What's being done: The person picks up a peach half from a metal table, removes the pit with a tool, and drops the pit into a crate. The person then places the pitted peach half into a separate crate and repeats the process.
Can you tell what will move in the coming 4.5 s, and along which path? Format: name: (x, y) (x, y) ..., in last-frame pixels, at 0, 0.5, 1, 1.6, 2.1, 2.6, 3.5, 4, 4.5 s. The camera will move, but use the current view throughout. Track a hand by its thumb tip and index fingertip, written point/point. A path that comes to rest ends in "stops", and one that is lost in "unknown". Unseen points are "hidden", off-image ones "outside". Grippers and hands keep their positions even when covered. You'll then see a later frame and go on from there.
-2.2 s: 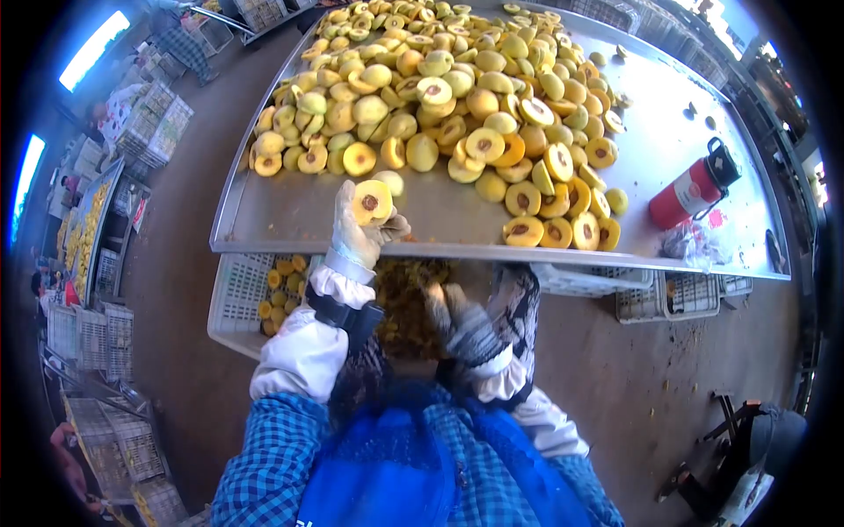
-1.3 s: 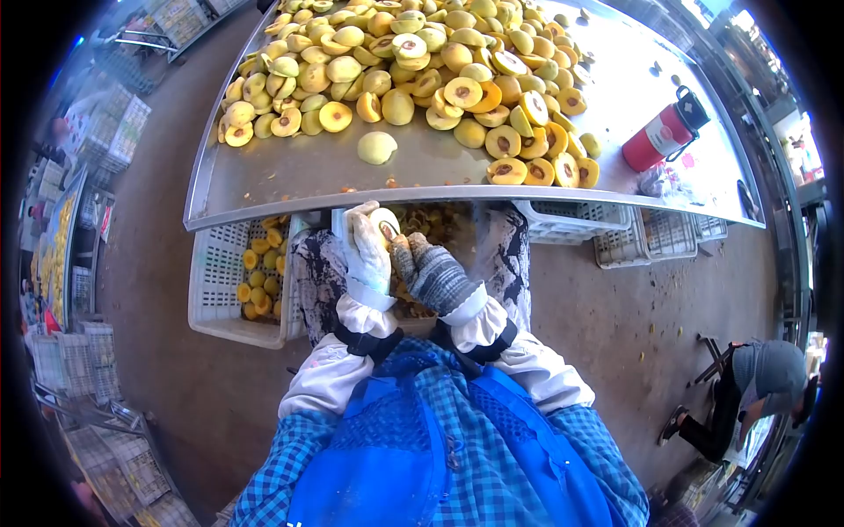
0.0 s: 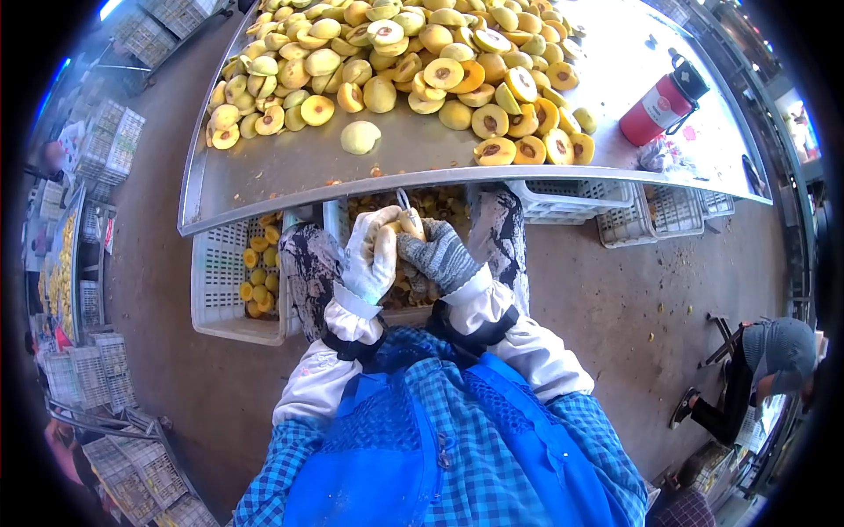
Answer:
wooden-handled pitting tool: (410, 219) (397, 245) (391, 249) (395, 250) (404, 255) (392, 248) (372, 275) (390, 256) (402, 213)
yellow peach half: (392, 228) (373, 238) (380, 238) (386, 240) (390, 249) (379, 237) (357, 257) hidden hidden
pale yellow peach half: (360, 137) (360, 137) (360, 137) (360, 137) (360, 137) (360, 137) (360, 137) (360, 137) (348, 176)
left hand: (386, 227)/(397, 214) (343, 211)/(383, 211) (347, 221)/(379, 218) (362, 224)/(386, 227) (398, 245)/(395, 237) (360, 215)/(382, 221) (325, 224)/(358, 230) (358, 140)/(342, 110) (318, 157)/(353, 144)
right hand: (396, 240)/(392, 244) (393, 261)/(413, 250) (396, 266)/(399, 256) (393, 262)/(415, 257) (400, 269)/(419, 252) (387, 255)/(403, 258) (379, 298)/(375, 300) (395, 264)/(389, 264) (412, 245)/(404, 224)

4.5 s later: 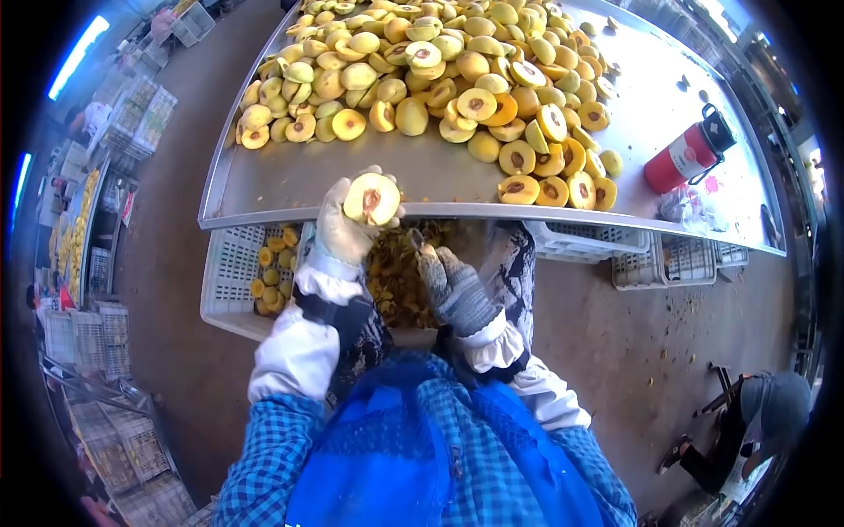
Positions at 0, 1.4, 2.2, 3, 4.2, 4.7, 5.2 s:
wooden-handled pitting tool: (421, 244) (396, 286) (407, 310) (395, 282) (417, 286) (389, 268) (405, 284)
pale yellow peach half: (372, 199) (399, 260) (397, 277) (362, 273) (354, 238) (381, 243) hidden
left hand: (345, 178)/(380, 169) (386, 239)/(398, 242) (378, 262)/(408, 260) (361, 262)/(365, 242) (311, 221)/(358, 209) (355, 247)/(378, 231) (338, 147)/(316, 112)
right hand: (426, 276)/(421, 254) (394, 318)/(389, 295) (407, 298)/(404, 318) (373, 301)/(382, 258) (401, 297)/(408, 274) (375, 285)/(377, 260) (397, 297)/(410, 290)

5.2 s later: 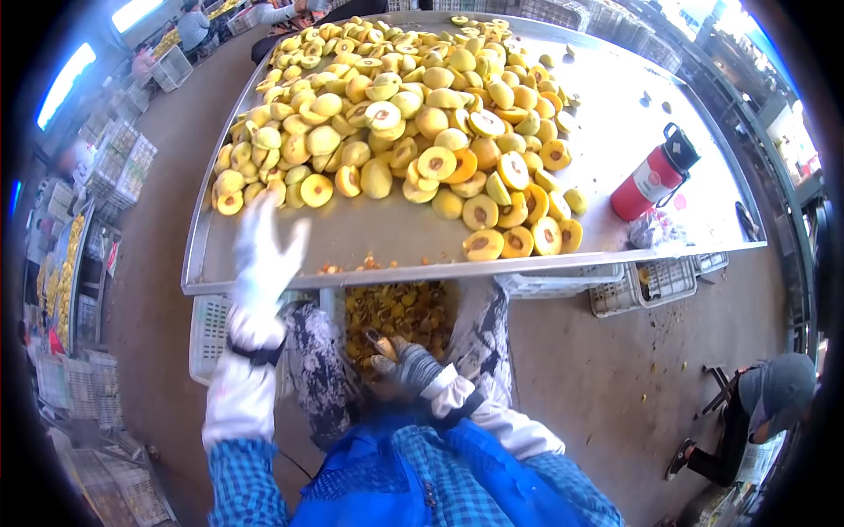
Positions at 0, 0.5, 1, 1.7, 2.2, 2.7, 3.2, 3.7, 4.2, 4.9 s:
wooden-handled pitting tool: (381, 345) (448, 302) (375, 315) (367, 343) (399, 338) (386, 344) (381, 315) (372, 320) (381, 329) (385, 336)
yellow peach half: (437, 163) (440, 176) (355, 305) (366, 322) (256, 321) hidden hidden hidden hidden hidden
yellow peach half: (376, 179) (376, 179) (376, 179) (376, 179) (376, 179) (384, 183) (339, 289) (361, 315) (370, 321) (374, 333)
left hand: (304, 226)/(281, 193) (443, 182)/(433, 163) (323, 282)/(357, 279) (330, 297)/(363, 300) (264, 306)/(259, 302) (387, 198)/(379, 166) (310, 264)/(347, 261) (329, 295)/(355, 287) (344, 298)/(367, 291) (352, 304)/(377, 300)
right hand: (375, 359)/(387, 350) (452, 322)/(451, 299) (383, 337)/(382, 322) (367, 353)/(366, 358) (391, 346)/(387, 348) (389, 349)/(385, 342) (387, 343)/(381, 324) (381, 353)/(376, 325) (386, 354)/(379, 335) (389, 358)/(380, 344)

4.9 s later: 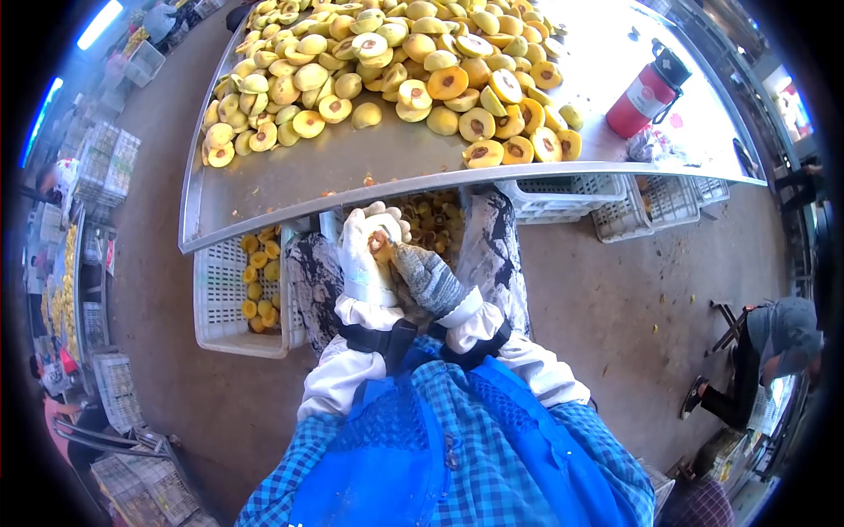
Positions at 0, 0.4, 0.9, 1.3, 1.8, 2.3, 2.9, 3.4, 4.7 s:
wooden-handled pitting tool: (392, 248) (397, 250) (413, 276) (391, 277) (336, 247) (357, 265) (388, 270) (416, 227) (371, 235)
yellow peach half: (380, 244) (393, 238) (404, 243) (331, 238) (321, 236) (333, 239) hidden hidden hidden
yellow peach half: (335, 109) (335, 109) (335, 109) (335, 109) (335, 109) (335, 109) (335, 109) (359, 111) (360, 226)
left hand: (354, 213)/(380, 207) (371, 217)/(392, 217) (392, 220)/(410, 223) (307, 219)/(326, 209) (283, 224)/(317, 211) (289, 219)/(326, 208) (312, 118)/(288, 106) (360, 107)/(346, 94) (325, 219)/(344, 209)
right hand: (398, 272)/(386, 256) (402, 265)/(406, 252) (419, 253)/(410, 288) (397, 264)/(392, 286) (346, 264)/(346, 256) (362, 277)/(378, 264) (389, 283)/(405, 272) (417, 241)/(423, 235) (383, 266)/(375, 241)

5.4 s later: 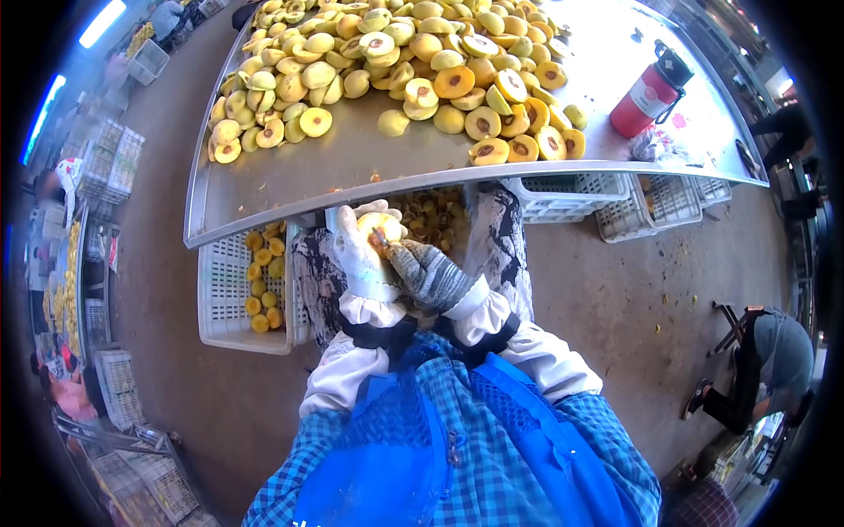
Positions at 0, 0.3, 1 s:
wooden-handled pitting tool: (385, 245) (406, 265) (396, 261)
yellow peach half: (378, 231) (394, 240) hidden
left hand: (341, 211)/(381, 208) (362, 212)/(399, 218) (311, 119)/(285, 113)
right hand: (392, 259)/(381, 254) (400, 262)/(400, 283) (401, 272)/(401, 283)

